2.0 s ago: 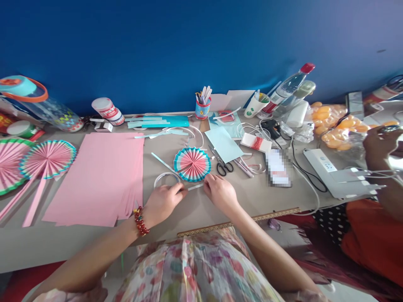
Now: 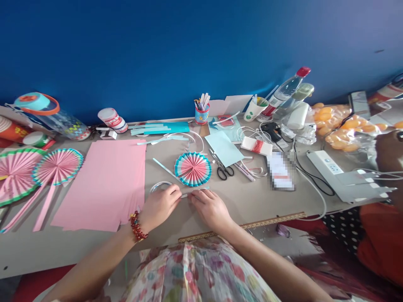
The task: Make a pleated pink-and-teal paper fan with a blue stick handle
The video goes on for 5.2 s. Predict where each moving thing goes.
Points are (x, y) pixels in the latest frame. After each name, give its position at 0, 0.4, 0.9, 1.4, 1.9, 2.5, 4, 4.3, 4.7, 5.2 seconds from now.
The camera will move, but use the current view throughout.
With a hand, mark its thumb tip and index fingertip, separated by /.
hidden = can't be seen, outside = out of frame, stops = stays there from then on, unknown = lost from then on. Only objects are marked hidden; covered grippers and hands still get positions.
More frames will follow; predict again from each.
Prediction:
white tape roll: (162, 190) (161, 193) (161, 200) (151, 192) (148, 171) (128, 169) stops
light blue paper stick: (186, 195) (185, 196) (186, 196) (183, 197) (181, 202) (196, 196) (196, 199) (195, 194) (195, 197) (191, 207)
left hand: (179, 197)/(180, 198) (180, 199)/(180, 200) (179, 203)/(181, 204) (147, 201)/(151, 193) (143, 180)/(149, 165) (183, 194)/(183, 195) (190, 207)/(186, 214) (189, 204)/(188, 210) (194, 207)/(193, 215) (193, 202)/(195, 204)
right hand: (194, 202)/(189, 198) (193, 203)/(189, 198) (191, 201)/(189, 201) (199, 200)/(190, 194) (195, 192)/(188, 192) (210, 190)/(206, 189) (205, 189)/(202, 184) (216, 179)/(207, 179) (203, 187)/(204, 190) (197, 189)/(201, 194)

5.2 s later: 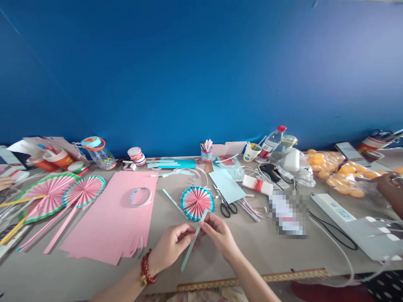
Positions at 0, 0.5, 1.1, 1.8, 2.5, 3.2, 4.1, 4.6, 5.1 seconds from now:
light blue paper stick: (193, 240) (192, 221) (184, 208) (184, 206) (182, 207) (182, 208) (183, 231) (186, 225) (180, 216)
left hand: (195, 235)/(197, 239) (186, 228)/(190, 225) (178, 210)/(181, 212) (180, 208)/(182, 208) (180, 209)/(181, 204) (178, 208)/(180, 211) (175, 236)/(182, 231) (180, 225)/(177, 230) (182, 222)/(184, 220)
right hand: (200, 220)/(203, 228) (194, 216)/(199, 225) (200, 200)/(196, 198) (197, 202)/(197, 200) (194, 202)/(196, 195) (192, 201)/(197, 198) (189, 233)/(189, 235) (200, 213)/(202, 224) (204, 221)/(205, 227)

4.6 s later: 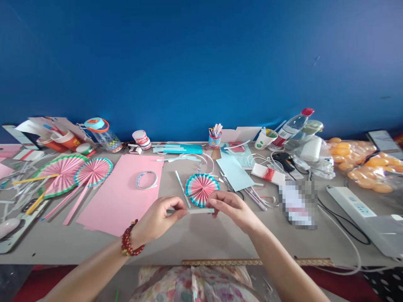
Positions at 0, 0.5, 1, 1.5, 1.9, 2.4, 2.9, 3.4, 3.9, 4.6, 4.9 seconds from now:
light blue paper stick: (192, 211) (186, 202) (183, 189) (191, 195) (187, 200) (188, 199) (187, 201) (189, 197) (189, 197) (198, 212) (199, 209)
left hand: (187, 210)/(183, 215) (188, 208)/(191, 207) (196, 214)/(200, 216) (194, 217)/(197, 223) (193, 217)/(195, 225) (193, 217)/(196, 226) (194, 218)/(195, 227) (194, 219)/(195, 226) (194, 220)/(195, 227) (196, 214)/(197, 219) (196, 209)/(197, 213)
right hand: (208, 201)/(209, 211) (212, 209)/(212, 214) (205, 212)/(204, 217) (203, 215)/(203, 220) (203, 216)/(204, 222) (203, 217)/(203, 223) (203, 218)/(205, 223) (203, 221)/(204, 227) (203, 222)/(203, 228) (210, 210)/(208, 213) (207, 214)/(203, 215)

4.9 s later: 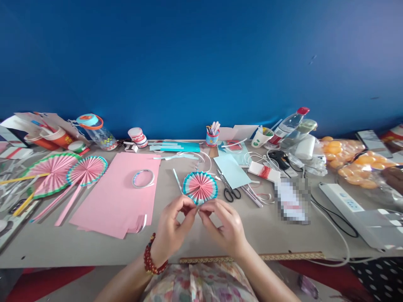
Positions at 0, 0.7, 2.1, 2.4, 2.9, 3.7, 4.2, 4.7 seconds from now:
light blue paper stick: (197, 207) (195, 205) (200, 212) (194, 206) (186, 202) (192, 198) (187, 192) (186, 189)
white tape backing strip: hidden hidden hidden (202, 212) (200, 208) (203, 213) (196, 212) (192, 214)
left hand: (194, 208)/(195, 212) (193, 204)/(197, 209) (194, 208)/(195, 216) (190, 205)/(192, 211) (179, 198)/(183, 199) (196, 204)/(199, 210) (191, 199)/(191, 209) (188, 198)/(189, 209)
right hand: (206, 213)/(202, 214) (203, 209)/(195, 207) (204, 209)/(202, 215) (208, 206)/(207, 212) (211, 208)/(208, 212) (209, 210)/(207, 214) (204, 220)/(203, 225) (200, 223)/(198, 228)

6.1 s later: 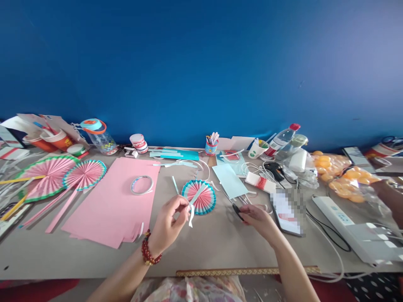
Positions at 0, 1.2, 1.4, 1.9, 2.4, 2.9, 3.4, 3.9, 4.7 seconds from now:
light blue paper stick: (196, 197) (202, 194) (202, 195) (202, 195) (202, 196) (203, 195) (178, 192) (182, 203) (185, 204)
black-handled scissors: (236, 208) (221, 213) (221, 213) (222, 214) (222, 215) (232, 210) (238, 216) (244, 214) (244, 214)
white tape backing strip: (191, 216) (206, 213) (202, 215) (205, 192) (205, 192) (195, 261) stops
left hand: (188, 207)/(188, 212) (196, 205)/(194, 212) (196, 205)/(195, 213) (197, 206)/(197, 212) (197, 206)/(197, 212) (197, 205)/(197, 211) (174, 202)/(174, 208) (177, 208)/(175, 215) (177, 207)/(179, 207)
right hand: (239, 212)/(238, 211) (227, 218)/(227, 212) (227, 218)/(227, 212) (228, 219)/(228, 213) (228, 219)/(229, 215) (232, 215)/(235, 211) (246, 224)/(248, 222) (211, 201)/(207, 201) (200, 199)/(199, 201)

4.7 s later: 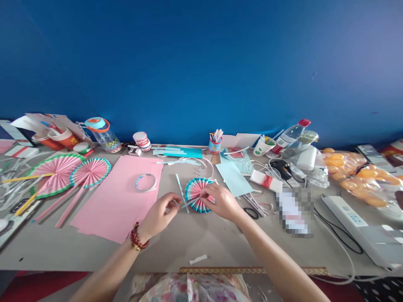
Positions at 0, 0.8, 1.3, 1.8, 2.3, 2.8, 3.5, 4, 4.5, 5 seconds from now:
light blue paper stick: (188, 203) (187, 200) (191, 200) (194, 192) stops
left hand: (180, 206)/(182, 205) (176, 201)/(177, 204) (181, 202)/(182, 204) (188, 197)/(188, 198) (187, 195)/(188, 196) (188, 194)/(189, 195) stops
right hand: (203, 198)/(202, 200) (202, 193)/(201, 191) (201, 190)/(201, 190) (202, 191)/(200, 191) (205, 191)/(201, 191) (206, 191)/(200, 191) (202, 193)/(201, 191) (202, 192)/(200, 192) stops

